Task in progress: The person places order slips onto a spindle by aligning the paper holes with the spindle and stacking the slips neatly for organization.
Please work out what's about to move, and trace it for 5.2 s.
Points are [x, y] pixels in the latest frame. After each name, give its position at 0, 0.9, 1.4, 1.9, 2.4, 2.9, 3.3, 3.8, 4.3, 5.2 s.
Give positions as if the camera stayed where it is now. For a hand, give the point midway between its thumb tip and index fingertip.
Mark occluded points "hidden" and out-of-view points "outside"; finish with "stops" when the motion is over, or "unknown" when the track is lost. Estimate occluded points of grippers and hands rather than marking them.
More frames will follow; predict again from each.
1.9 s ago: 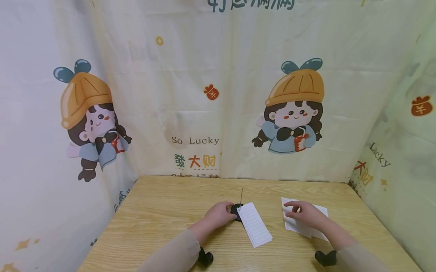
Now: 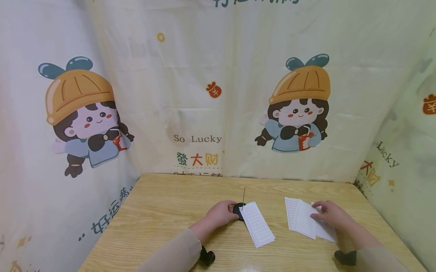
white lined order slip: [307, 220] [307, 220] [309, 223] [315, 226] [312, 224] [310, 222] [309, 221] [303, 220] [287, 219] [269, 224]
right hand: [314, 214] [316, 215] [314, 214] [314, 210] [315, 210] [314, 209] [311, 207] [302, 203] [286, 199] [266, 195]

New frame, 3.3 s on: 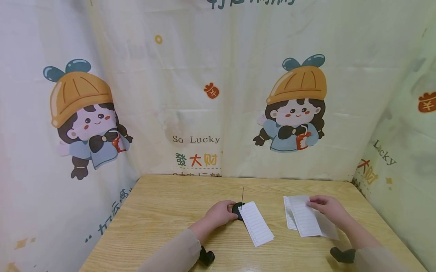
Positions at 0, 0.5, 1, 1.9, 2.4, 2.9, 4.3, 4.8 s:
white lined order slip: [304, 216] [297, 213] [281, 210] [261, 206] [258, 206] stops
left hand: [237, 213] [237, 213] [237, 213] [238, 205] [243, 191] [247, 190] [244, 190] [243, 193]
right hand: [310, 205] [301, 201] [284, 199] [264, 195] [261, 193] [261, 193] [260, 195] [261, 197]

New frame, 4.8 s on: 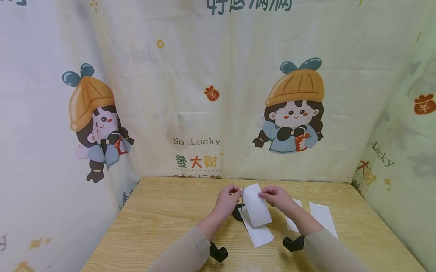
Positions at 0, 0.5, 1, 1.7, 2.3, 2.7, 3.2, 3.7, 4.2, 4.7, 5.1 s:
white lined order slip: [256, 206] [256, 209] [255, 214] [257, 221] [256, 223] stops
left hand: [242, 193] [243, 195] [242, 199] [241, 203] [240, 209] [239, 211] [239, 214] stops
right hand: [260, 197] [260, 200] [261, 207] [261, 212] [261, 215] [260, 218] [261, 220] [261, 220] [262, 219] [273, 212] [286, 209]

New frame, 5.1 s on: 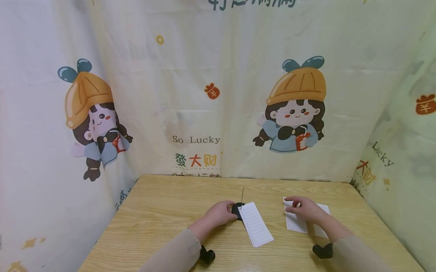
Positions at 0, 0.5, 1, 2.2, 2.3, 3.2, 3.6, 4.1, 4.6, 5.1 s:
white lined order slip: [295, 218] [295, 218] [291, 209] [295, 212] [294, 211] [296, 213] [292, 213] [289, 212] [276, 207] [272, 213]
right hand: [287, 208] [298, 205] [298, 206] [295, 206] [294, 205] [295, 202] [292, 201] [289, 199] [278, 194] [270, 192]

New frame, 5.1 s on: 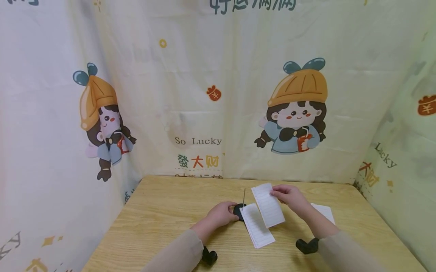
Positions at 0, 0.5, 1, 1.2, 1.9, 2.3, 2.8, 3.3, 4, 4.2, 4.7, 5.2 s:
white lined order slip: [268, 206] [263, 205] [258, 204] [257, 203] [257, 204] [258, 204] [257, 204] [256, 204] [257, 205] [257, 206] [257, 209] [257, 213]
left hand: [238, 214] [238, 212] [240, 193] [242, 189] [247, 189] [247, 188] [247, 188] [247, 189] [244, 189] [244, 190] [244, 194] [243, 198]
right hand: [271, 193] [267, 193] [262, 192] [261, 192] [261, 192] [261, 192] [260, 192] [260, 198] [261, 202] [261, 202] [261, 206] [262, 210]

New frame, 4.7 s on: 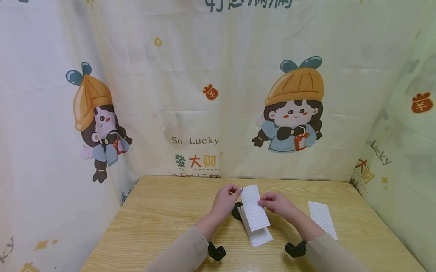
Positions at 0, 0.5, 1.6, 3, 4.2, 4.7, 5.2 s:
white lined order slip: [255, 208] [255, 212] [255, 222] stops
left hand: [242, 193] [241, 197] [238, 210] [237, 212] stops
right hand: [259, 205] [260, 209] [261, 222] [262, 223] [299, 208] [320, 208] [327, 210]

